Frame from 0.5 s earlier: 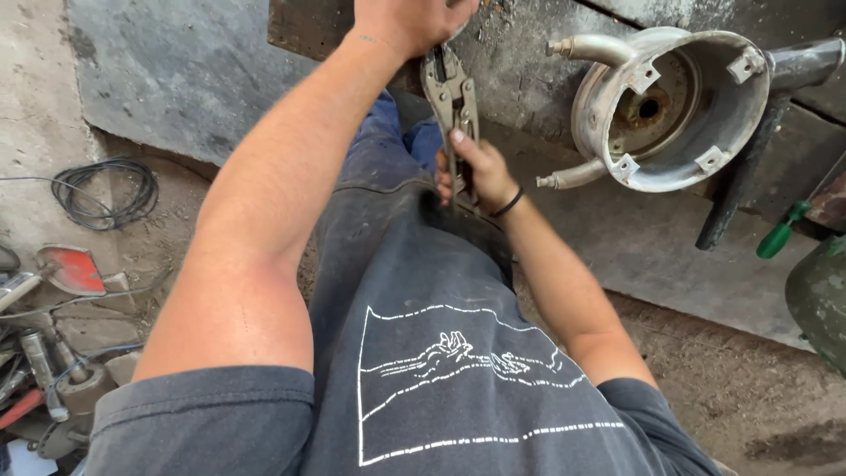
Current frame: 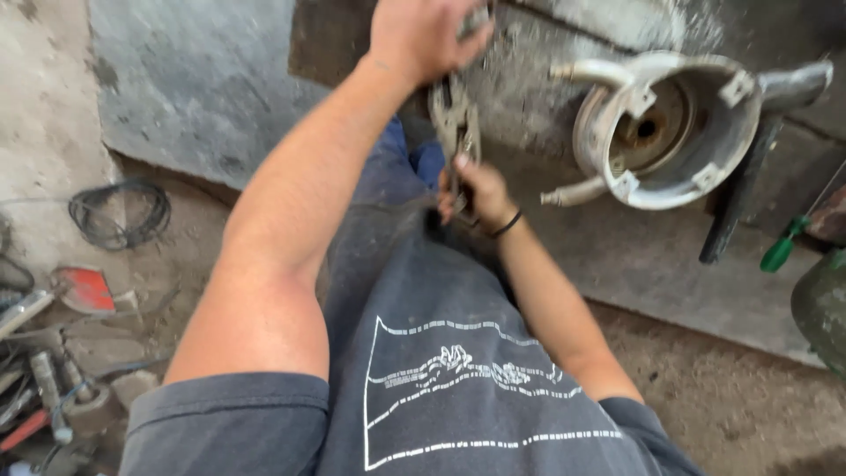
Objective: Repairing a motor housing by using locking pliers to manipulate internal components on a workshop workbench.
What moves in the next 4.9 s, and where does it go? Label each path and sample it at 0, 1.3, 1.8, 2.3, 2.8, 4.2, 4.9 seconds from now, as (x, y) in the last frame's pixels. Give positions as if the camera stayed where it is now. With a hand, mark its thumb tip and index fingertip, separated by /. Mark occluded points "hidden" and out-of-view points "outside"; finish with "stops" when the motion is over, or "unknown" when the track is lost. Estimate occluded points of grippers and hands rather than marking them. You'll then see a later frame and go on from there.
metal locking pliers: (456, 135) (400, 140) (447, 152) (416, 148) (427, 149) (398, 126) (427, 181)
round corroded metal cover with center hole: hidden (484, 55) (482, 62) (486, 62) (487, 62) (453, 29) (453, 29)
left hand: (496, 22)/(494, 1) (506, 75)/(516, 55) (499, 82)/(507, 61) (507, 71)/(514, 52) (510, 71)/(513, 57) (374, 173)/(372, 184) (371, 211)/(360, 199)
right hand: (456, 159)/(441, 183) (381, 144)/(358, 154) (428, 166)/(422, 192) (404, 153)/(381, 168) (409, 158)/(393, 176) (392, 155)/(378, 171) (383, 194)/(382, 153)

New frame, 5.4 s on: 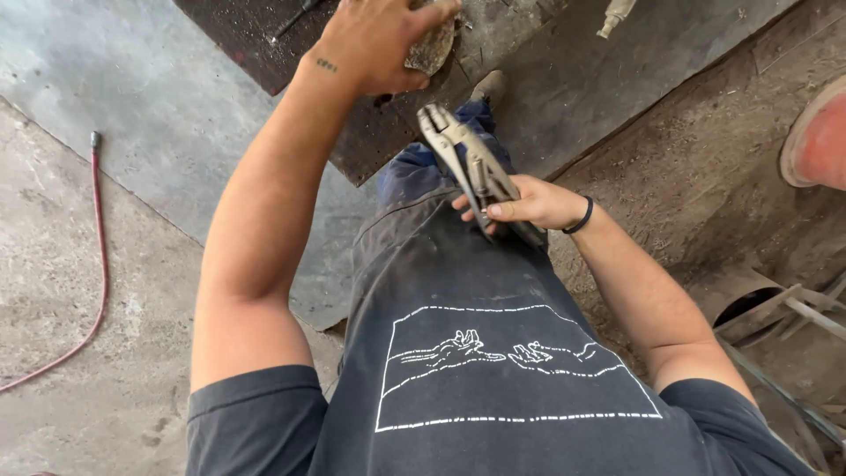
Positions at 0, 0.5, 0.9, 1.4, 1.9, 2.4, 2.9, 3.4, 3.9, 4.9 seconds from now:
metal locking pliers: (473, 167) (457, 158) (460, 143) (461, 139) (458, 144) (457, 142) (455, 142) (453, 144) (458, 146) (528, 145)
round corroded metal cover with center hole: (426, 37) (394, 42) (385, 50) (391, 45) (389, 47) (389, 45) (387, 46) (393, 44) (392, 48) (402, 46)
left hand: (425, 85)/(453, 3) (416, 62)/(385, 6) (418, 123)/(394, 51) (453, 110)/(411, 23) (436, 108)/(413, 25) (447, 105)/(413, 25) (448, 106)/(413, 27) (442, 108)/(414, 27) (450, 110)/(418, 29) (419, 97)/(402, 13)
right hand: (490, 216)/(457, 188) (505, 212)/(449, 176) (502, 196)/(449, 154) (499, 183)/(450, 160) (502, 184)/(443, 161) (484, 170)/(434, 170) (475, 146)/(438, 185) (463, 154)/(438, 186) (479, 141)/(450, 187) (537, 187)/(510, 164)

